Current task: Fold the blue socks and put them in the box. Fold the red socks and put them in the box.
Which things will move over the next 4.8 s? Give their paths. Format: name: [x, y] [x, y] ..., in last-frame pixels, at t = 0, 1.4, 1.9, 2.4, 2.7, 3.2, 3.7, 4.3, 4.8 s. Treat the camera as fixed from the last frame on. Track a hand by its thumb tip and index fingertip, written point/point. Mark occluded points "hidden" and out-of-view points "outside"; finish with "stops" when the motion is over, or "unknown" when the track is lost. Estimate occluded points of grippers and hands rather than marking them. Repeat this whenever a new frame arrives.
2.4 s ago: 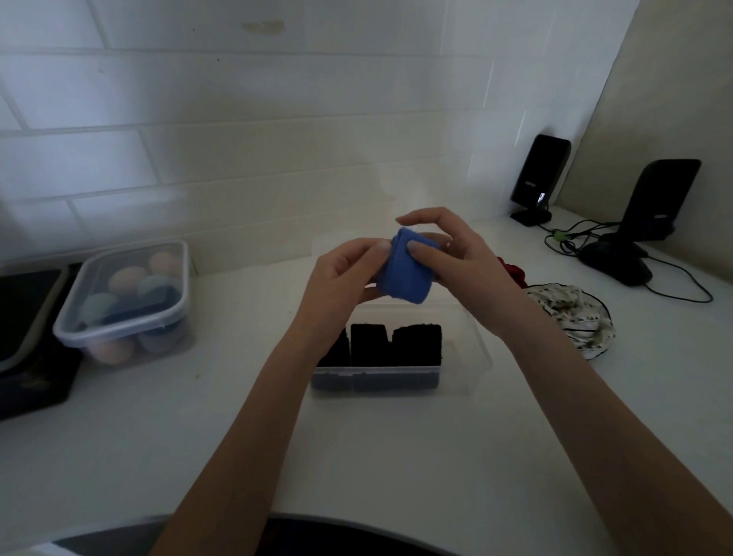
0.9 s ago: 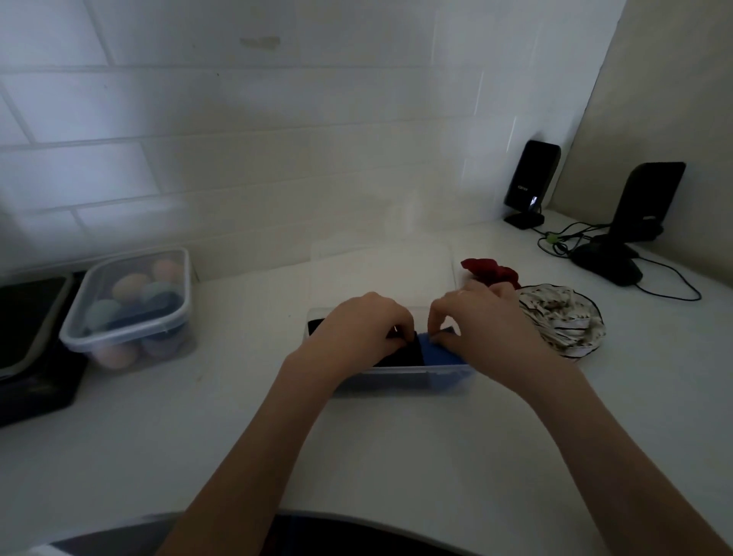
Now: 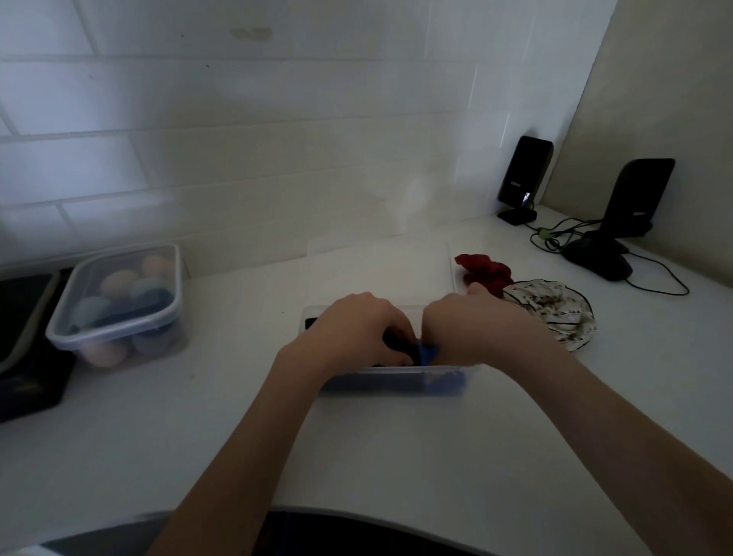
red scrunchie-like socks: [484, 273] [484, 273] [484, 273] [484, 273] [484, 273] [484, 273] [466, 274] [389, 236] [351, 256]
folded black socks: [401, 346] [384, 349] [384, 351] [386, 350] [386, 351] [395, 345] stops
left hand: [410, 356]/[420, 344] [352, 329]/[358, 333] [359, 326]/[353, 333] [359, 317]/[339, 332] [356, 331]/[344, 326] [356, 327]/[333, 342] [356, 300]/[332, 333] [397, 277]/[388, 238] [325, 223]/[345, 231]
right hand: [426, 344]/[433, 343] [375, 380]/[369, 346] [375, 376]/[372, 350] [373, 381]/[377, 351] [374, 376]/[376, 348] [394, 318]/[391, 312] [465, 282]/[459, 260] [413, 211]/[412, 183] [376, 269]/[374, 273]

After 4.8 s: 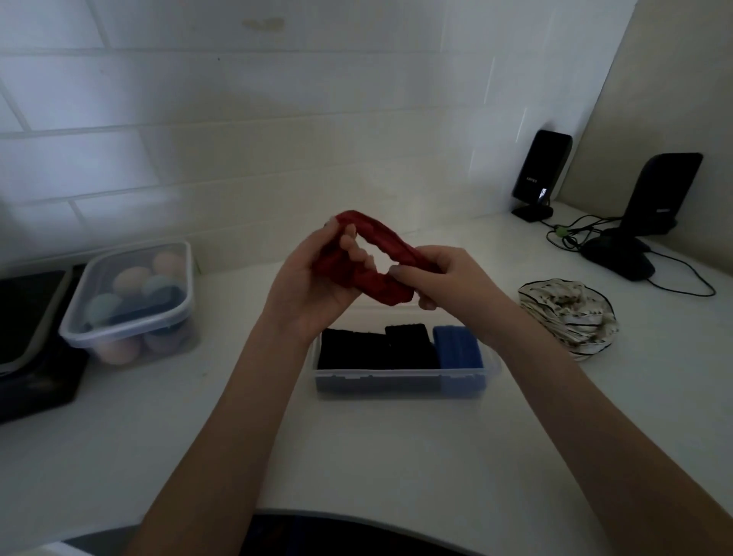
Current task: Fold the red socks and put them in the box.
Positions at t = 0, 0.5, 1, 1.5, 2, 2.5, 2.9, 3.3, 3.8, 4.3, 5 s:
red scrunchie-like socks: [372, 257] [396, 254] [388, 268] [386, 269] [384, 267] [371, 298] [366, 343] [371, 348] [373, 350] [373, 351] [380, 352]
left hand: [339, 220]/[360, 229] [398, 272]/[401, 233] [383, 295]/[399, 261] [379, 282]/[385, 244] [370, 280]/[395, 248] [361, 305]/[361, 255] [356, 356]/[375, 321] [360, 353]/[355, 340] [361, 369]/[360, 331] [360, 370]/[355, 335] [346, 328]/[358, 304]
right hand: [391, 268]/[388, 272] [397, 260]/[392, 252] [395, 261]/[397, 278] [395, 259]/[389, 273] [390, 260]/[395, 262] [377, 299]/[370, 278] [370, 362]/[357, 338] [365, 363]/[369, 354] [367, 362]/[360, 333] [378, 367]/[376, 337] [429, 289]/[426, 282]

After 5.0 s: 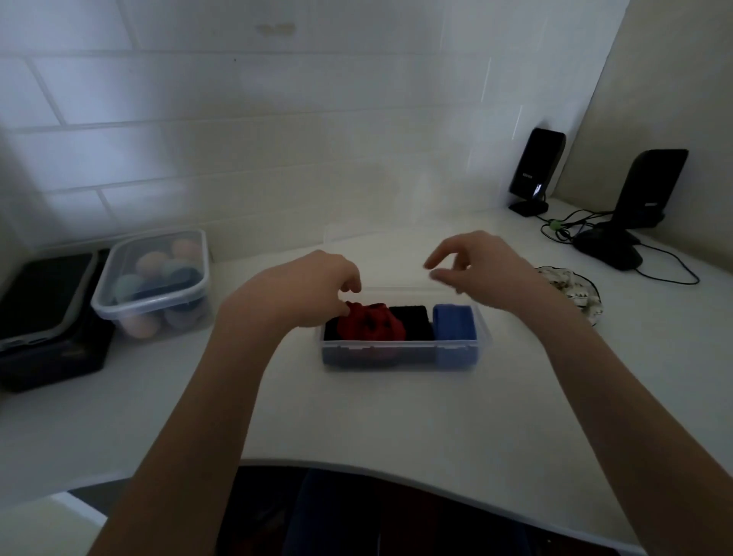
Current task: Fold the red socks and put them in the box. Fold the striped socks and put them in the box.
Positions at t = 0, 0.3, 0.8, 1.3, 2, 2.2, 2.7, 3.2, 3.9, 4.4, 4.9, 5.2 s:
white striped scrunchie-like socks: [569, 293] [575, 291] [519, 272] [499, 231] [450, 216] [454, 217] [479, 256] [463, 272] [459, 264] [437, 302] [437, 310] [439, 321]
left hand: [349, 305]/[361, 284] [377, 282]/[394, 290] [430, 272]/[442, 258] [471, 256]/[475, 234] [435, 241]/[400, 159] [459, 249]/[401, 154] [460, 252]/[451, 156] [454, 269]/[489, 210] [426, 268]/[442, 220] [406, 302]/[430, 286] [424, 328]/[426, 295] [419, 334]/[418, 298]
right hand: [426, 271]/[423, 265] [510, 291]/[516, 261] [536, 247]/[532, 245] [527, 212]/[504, 200] [459, 266]/[468, 276] [453, 274]/[459, 254] [476, 249]/[477, 243] [477, 255]/[451, 252] [487, 268]/[496, 249] [463, 301]/[443, 286] [449, 323]/[438, 289] [461, 330]/[449, 302]

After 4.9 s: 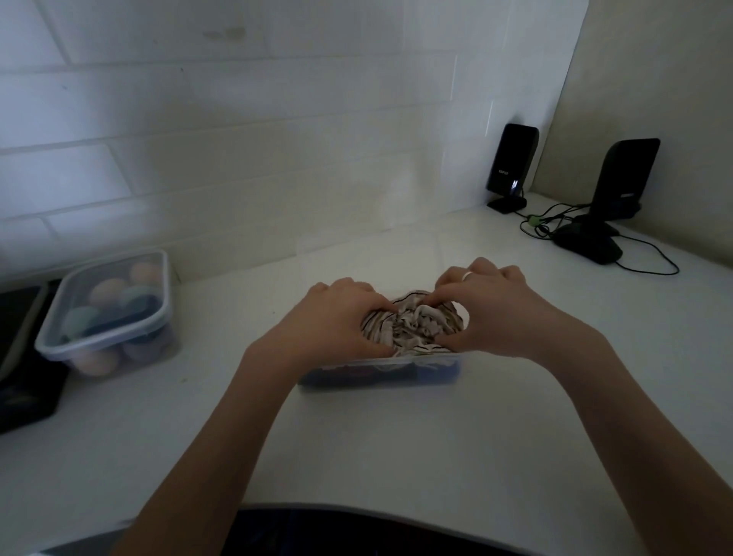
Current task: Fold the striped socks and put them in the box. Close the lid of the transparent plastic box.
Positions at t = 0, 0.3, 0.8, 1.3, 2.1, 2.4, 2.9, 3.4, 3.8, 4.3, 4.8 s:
white striped scrunchie-like socks: [412, 326] [415, 337] [410, 343] [417, 343] [423, 347] [423, 345] [406, 343] [393, 346] [391, 340] stops
transparent plastic box with hinged lid: [379, 360] [379, 360] [379, 360] [379, 360] [379, 360] [379, 360] [379, 360] [379, 360] [379, 360] [377, 338] [378, 339]
left hand: [401, 345]/[403, 307] [397, 350]/[395, 311] [388, 353]/[381, 317] [392, 345]/[378, 321] [418, 355]/[410, 325] [416, 356]/[412, 324] [399, 347]/[404, 301] [379, 355]/[379, 322] [360, 318]/[356, 275] [289, 279]/[310, 279] [319, 306]/[319, 293]
right hand: [427, 337]/[414, 300] [440, 343]/[428, 313] [445, 339]/[440, 329] [444, 350]/[429, 311] [451, 355]/[439, 335] [454, 354]/[449, 336] [441, 349]/[429, 316] [411, 355]/[406, 319] [421, 303]/[421, 276] [430, 275]/[419, 269] [422, 311]/[418, 290]

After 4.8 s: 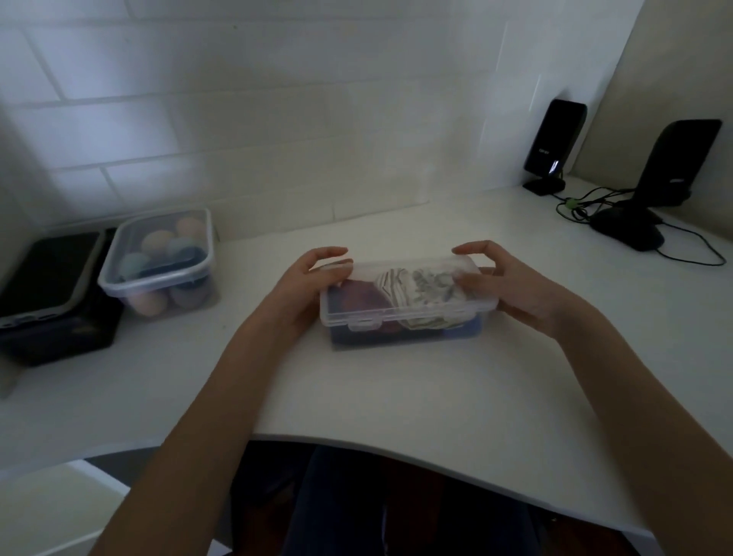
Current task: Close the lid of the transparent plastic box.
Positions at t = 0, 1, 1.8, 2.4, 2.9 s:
transparent plastic box with hinged lid: [405, 305] [406, 303] [359, 259] [274, 225] [275, 226]
left hand: [352, 268]/[352, 256] [379, 333]/[372, 269] [375, 293]/[365, 239] [305, 251]/[277, 210] [296, 255]/[270, 210]
right hand: [452, 279]/[449, 259] [443, 327]/[428, 259] [403, 269]/[380, 242] [309, 234]/[294, 216] [304, 216]/[295, 211]

